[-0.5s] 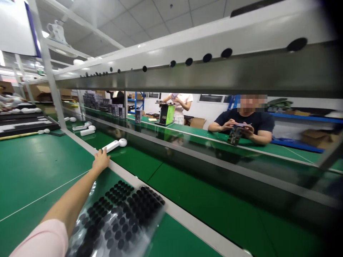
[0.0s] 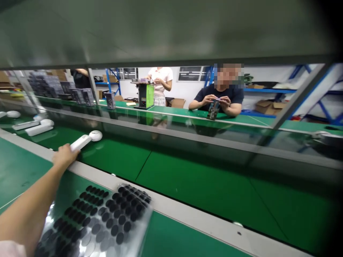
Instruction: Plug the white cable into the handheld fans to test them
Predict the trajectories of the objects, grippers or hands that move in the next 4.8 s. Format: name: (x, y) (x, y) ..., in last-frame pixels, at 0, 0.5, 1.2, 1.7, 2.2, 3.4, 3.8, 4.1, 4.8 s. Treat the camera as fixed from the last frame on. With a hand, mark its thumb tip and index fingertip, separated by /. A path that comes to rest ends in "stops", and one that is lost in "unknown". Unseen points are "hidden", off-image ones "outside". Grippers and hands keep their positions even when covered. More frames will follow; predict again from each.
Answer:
white handheld fan: (85, 141) (140, 159) hidden hidden hidden hidden hidden hidden hidden
left hand: (82, 149)/(75, 142) (124, 177)/(131, 174) unknown

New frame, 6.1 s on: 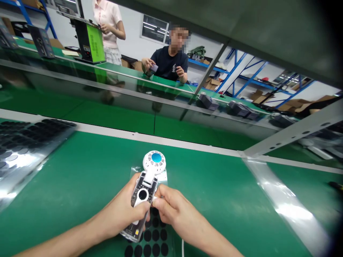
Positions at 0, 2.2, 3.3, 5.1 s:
white charging cable: (183, 246) (166, 226) (164, 227) (196, 215)
white handheld fan: (144, 193) (146, 187) (145, 188) (159, 119)
white handheld fan: (19, 92) (19, 92) (19, 92) (114, 96)
round black sticker: (143, 193) (148, 189) (147, 187) hidden
left hand: (152, 202)/(150, 181) (142, 184)/(145, 168) (142, 182)/(147, 171) (110, 110)/(103, 108)
right hand: (152, 197)/(156, 208) (145, 188)/(147, 179) (145, 186)/(148, 181) (178, 169)/(177, 169)

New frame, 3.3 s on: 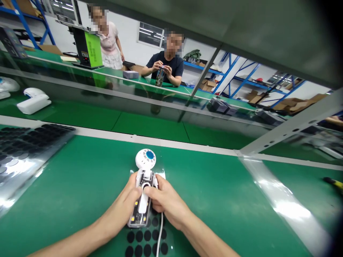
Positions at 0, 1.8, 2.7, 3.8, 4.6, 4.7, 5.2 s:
white charging cable: (162, 225) (192, 212) (180, 238) (167, 224) (145, 183) (145, 183) (142, 190)
white handheld fan: (143, 188) (196, 122) stops
white handheld fan: (34, 102) (111, 101) (130, 192) (131, 184) (128, 181) (127, 181) (121, 182)
left hand: (141, 183)/(146, 172) (109, 114)/(102, 112) (133, 170)/(136, 176) (137, 197)/(139, 176) (136, 198)/(141, 174) (137, 197)/(142, 175) (136, 183)/(140, 173)
right hand: (144, 186)/(147, 182) (175, 169)/(174, 169) (156, 182)/(153, 186) (148, 182)/(145, 187) (142, 184)/(139, 191) (142, 184)/(139, 190) (145, 189)/(130, 187)

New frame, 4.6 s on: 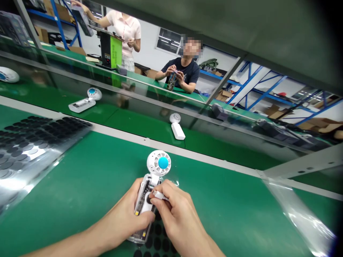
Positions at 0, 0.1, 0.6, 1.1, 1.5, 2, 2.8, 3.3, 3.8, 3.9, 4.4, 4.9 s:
white charging cable: (161, 196) (160, 196) (158, 204) (155, 209) (155, 215) outside outside (198, 186) (198, 206) (198, 211) (173, 248) (179, 251)
white handheld fan: (150, 195) (149, 195) (145, 197) (146, 202) (147, 211) (155, 214) (162, 221) (167, 124) (167, 118) stops
white handheld fan: (86, 101) (86, 101) (86, 101) (86, 101) (86, 101) (86, 101) (86, 101) (86, 101) (139, 112) (139, 114) (133, 199) (136, 204)
round black sticker: (150, 198) (149, 199) (148, 196) hidden hidden hidden (149, 204) (157, 130) hidden hidden hidden hidden
left hand: (149, 211)/(155, 184) (150, 211)/(155, 184) (151, 194)/(154, 182) (151, 194)/(154, 187) (157, 196)/(158, 188) (147, 190)/(151, 198) (158, 221)/(158, 192) (161, 133)/(158, 128) (137, 116)/(132, 113) (139, 119)/(132, 115) (146, 174)/(143, 185) (152, 207)/(146, 181)
right hand: (156, 196)/(155, 205) (156, 196)/(154, 204) (161, 204)/(145, 198) (158, 210)/(142, 195) (159, 217)/(145, 198) (164, 205)/(165, 212) (160, 213)/(169, 218) (199, 182)/(197, 193) unknown

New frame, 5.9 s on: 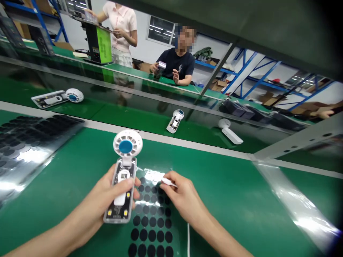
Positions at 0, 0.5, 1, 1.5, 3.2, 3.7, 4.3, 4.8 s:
white charging cable: (189, 230) (170, 222) (175, 229) (169, 222) (153, 198) (170, 215) (188, 234) (186, 228)
white handheld fan: (123, 178) (127, 186) (129, 188) (129, 198) (121, 194) (145, 112) (132, 119) (154, 117)
white handheld fan: (57, 99) (57, 99) (57, 99) (57, 99) (57, 99) (57, 99) (100, 150) (153, 215)
round black sticker: hidden hidden hidden (144, 178) (132, 194) hidden hidden hidden
left hand: (136, 174)/(133, 176) (139, 185)/(135, 178) (142, 196)/(139, 176) (139, 210)/(143, 176) (137, 192)/(140, 188) (150, 107)/(147, 105) (132, 121)/(138, 127) (163, 197)/(159, 206)
right hand: (163, 181)/(166, 186) (147, 179)/(143, 179) (152, 185)/(155, 192) (147, 174)/(148, 177) (152, 199)/(139, 186) unknown

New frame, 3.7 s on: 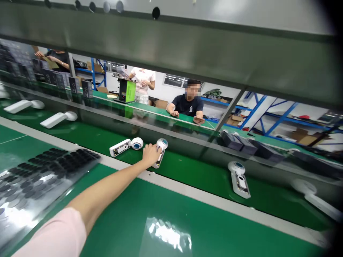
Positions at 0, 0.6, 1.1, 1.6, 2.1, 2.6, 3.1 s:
white handheld fan: (159, 153) (145, 167) (169, 171) stops
white handheld fan: (126, 146) (134, 194) outside outside outside outside outside
left hand: (164, 147)/(161, 144) (145, 166)/(150, 172) outside (152, 252)/outside outside outside outside

